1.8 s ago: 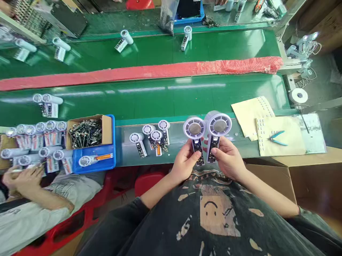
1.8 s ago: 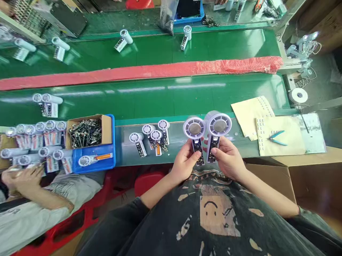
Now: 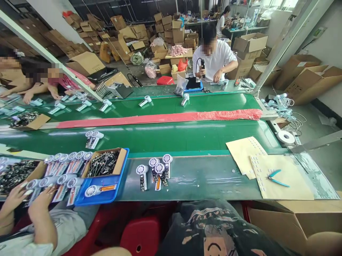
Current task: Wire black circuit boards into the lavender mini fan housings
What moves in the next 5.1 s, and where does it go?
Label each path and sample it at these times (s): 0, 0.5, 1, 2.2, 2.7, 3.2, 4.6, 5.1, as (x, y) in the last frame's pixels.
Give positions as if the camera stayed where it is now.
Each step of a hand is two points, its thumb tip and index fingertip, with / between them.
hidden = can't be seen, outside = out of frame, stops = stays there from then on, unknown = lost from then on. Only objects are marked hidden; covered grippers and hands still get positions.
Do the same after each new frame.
lavender mini fan with black circuit board: hidden hidden (149, 150) hidden hidden outside (301, 162) (288, 167)

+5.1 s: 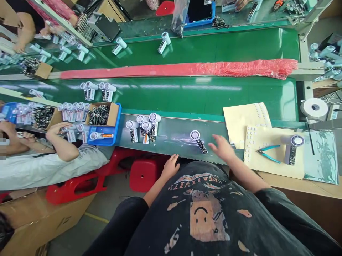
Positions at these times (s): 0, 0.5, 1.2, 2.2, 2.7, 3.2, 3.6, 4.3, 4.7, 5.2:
lavender mini fan with black circuit board: (198, 140) (205, 127) (191, 111) (214, 68) (207, 63) (207, 56) (203, 61) stops
lavender mini fan with black circuit board: (154, 124) (154, 124) (154, 124) (154, 124) (154, 124) (154, 124) (154, 124) (153, 121) (164, 131) (175, 138)
lavender mini fan with black circuit board: (146, 131) (146, 131) (146, 131) (146, 131) (146, 131) (146, 131) (146, 131) (147, 128) (149, 128) (160, 129)
left hand: (177, 164)/(178, 155) (176, 160)/(178, 154) (163, 140)/(168, 136) (161, 130)/(164, 128) unknown
right hand: (213, 142)/(216, 135) (200, 138)/(201, 129) (175, 118)/(187, 110) (207, 74)/(208, 74) (201, 62)/(204, 61) (203, 63)/(209, 60) (173, 129)/(173, 126) (148, 129)/(153, 126) (163, 138)/(166, 135) (175, 147)/(177, 142)

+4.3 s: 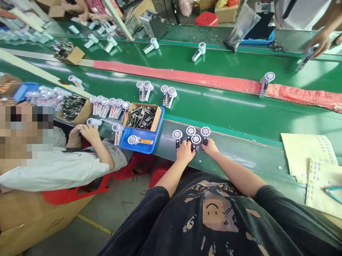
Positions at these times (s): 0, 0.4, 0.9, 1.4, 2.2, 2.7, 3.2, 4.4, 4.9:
lavender mini fan with black circuit board: (205, 136) (218, 150) (233, 160) (242, 164) (242, 164) (242, 164) (242, 164) (252, 139) (254, 137)
lavender mini fan with black circuit board: (195, 142) (197, 143) (210, 146) (229, 137) (242, 140) (243, 142) (228, 138) (224, 137) (225, 136)
left hand: (193, 150)/(190, 146) (196, 153)/(195, 147) (204, 146)/(207, 143) (232, 145)/(233, 144) (257, 161)/(250, 145) (252, 161)/(256, 155) (240, 155)/(240, 149) (234, 151)/(232, 142) (233, 151)/(232, 138)
right hand: (202, 145)/(205, 141) (220, 159)/(221, 155) (234, 172)/(234, 166) (242, 165)/(242, 152) (254, 174)/(251, 154) (246, 172)/(242, 152) (254, 163)/(261, 149) (250, 153)/(248, 137) (250, 151)/(252, 135)

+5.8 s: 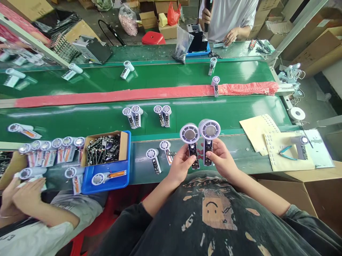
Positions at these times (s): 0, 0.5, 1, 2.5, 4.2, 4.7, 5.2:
lavender mini fan with black circuit board: (209, 138) (216, 150) (243, 158) (257, 160) hidden outside (331, 157)
lavender mini fan with black circuit board: (191, 142) (196, 150) (217, 155) (226, 166) hidden hidden (282, 161)
left hand: (195, 155)/(195, 144) (200, 164)/(200, 151) (220, 171)/(218, 157) (229, 172)/(226, 170) unknown
right hand: (207, 153)/(208, 139) (213, 164)/(214, 151) (235, 172)/(235, 158) (252, 168)/(248, 161) unknown

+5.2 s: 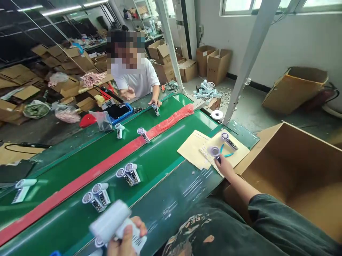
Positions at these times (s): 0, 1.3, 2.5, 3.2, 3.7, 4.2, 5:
lavender mini fan with black circuit board: (118, 226) (158, 149) (143, 133) stops
lavender mini fan with black circuit board: (123, 176) (123, 176) (144, 193) (136, 178) (120, 184) (107, 214) (90, 234)
lavender mini fan with black circuit board: (132, 172) (132, 172) (152, 188) (142, 166) (127, 167) (110, 207) (88, 233)
left hand: (141, 216)/(139, 218) (146, 197)/(147, 190) (151, 194)/(140, 194) (143, 176)/(133, 177) (103, 202)/(115, 188) (86, 248)/(101, 222) outside/(83, 246)
right hand: (211, 157)/(213, 155) (145, 161)/(147, 164) (145, 136)/(144, 132) (134, 168)/(137, 166) (111, 183)/(120, 173) (89, 235)/(111, 201) outside/(92, 239)

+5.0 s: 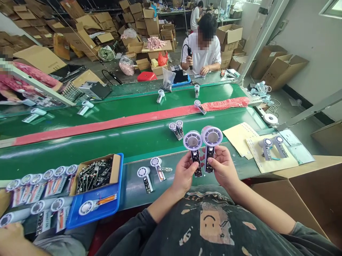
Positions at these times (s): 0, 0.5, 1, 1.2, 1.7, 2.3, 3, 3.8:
lavender mini fan with black circuit board: (194, 149) (189, 149) (177, 147) (175, 146) (175, 140) (175, 139) (176, 138) (196, 156)
lavender mini fan with black circuit board: (211, 144) (206, 146) (198, 146) (195, 144) (195, 140) (194, 138) (196, 138) (212, 152)
left hand: (199, 162)/(197, 152) (197, 163)/(197, 153) (191, 163)/(191, 151) (190, 161)/(190, 151) (190, 158)/(191, 147) (190, 157)/(191, 148) (190, 159)/(190, 149) (199, 171)/(197, 156)
right hand: (208, 158)/(215, 149) (206, 160)/(213, 150) (200, 161)/(208, 151) (198, 160)/(207, 150) (198, 157)/(207, 147) (197, 155)/(205, 146) (198, 155)/(206, 146) (208, 167)/(216, 156)

